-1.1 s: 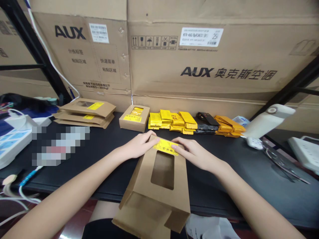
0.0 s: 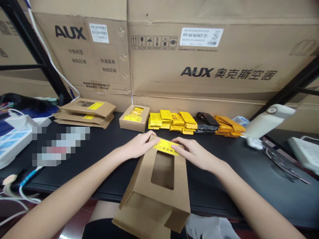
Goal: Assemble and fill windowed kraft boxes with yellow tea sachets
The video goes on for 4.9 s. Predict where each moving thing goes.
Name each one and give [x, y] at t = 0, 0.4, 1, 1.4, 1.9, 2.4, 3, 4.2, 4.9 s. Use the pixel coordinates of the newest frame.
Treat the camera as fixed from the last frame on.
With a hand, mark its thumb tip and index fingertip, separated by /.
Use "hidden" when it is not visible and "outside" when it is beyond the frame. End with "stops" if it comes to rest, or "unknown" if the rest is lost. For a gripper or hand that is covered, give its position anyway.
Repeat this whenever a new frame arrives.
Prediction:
windowed kraft box with yellow label: [159, 182] [159, 182] [159, 182] [159, 182] [159, 182] [159, 182] [159, 184] [159, 183] [165, 184]

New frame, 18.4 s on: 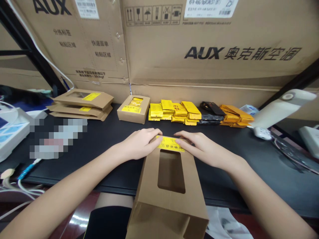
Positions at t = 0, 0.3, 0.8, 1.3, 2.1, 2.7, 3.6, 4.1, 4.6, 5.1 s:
right hand: [177, 141]/[172, 137] [177, 141]/[171, 136] [178, 141]/[172, 136] [177, 142]/[172, 136] [178, 142]/[172, 136] [178, 143]/[173, 139] [176, 141]/[172, 135] [176, 141]/[172, 135] [177, 140]/[172, 136] [183, 132]/[182, 132]

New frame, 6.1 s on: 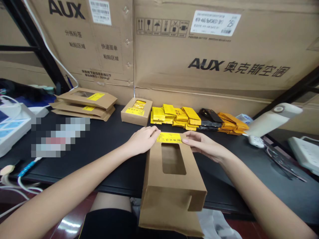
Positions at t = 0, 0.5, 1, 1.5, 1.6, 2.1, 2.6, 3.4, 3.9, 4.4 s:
windowed kraft box with yellow label: [172, 173] [179, 169] [181, 165] [183, 163] [183, 164] [181, 166] [181, 166] [183, 167] [181, 147] [173, 128]
left hand: [160, 130]/[158, 136] [161, 126]/[161, 130] [167, 129]/[165, 126] [170, 132]/[164, 127] [169, 134]/[164, 127] [169, 134]/[166, 128] [169, 136]/[165, 125] [170, 134]/[166, 131] [162, 123]/[160, 121] [149, 112]/[144, 112]
right hand: [181, 140]/[182, 138] [183, 133]/[181, 130] [187, 129]/[183, 125] [187, 127]/[184, 124] [187, 128]/[183, 124] [187, 130]/[183, 125] [185, 130]/[181, 125] [184, 129]/[181, 131] [190, 123]/[183, 126] [194, 124]/[190, 121]

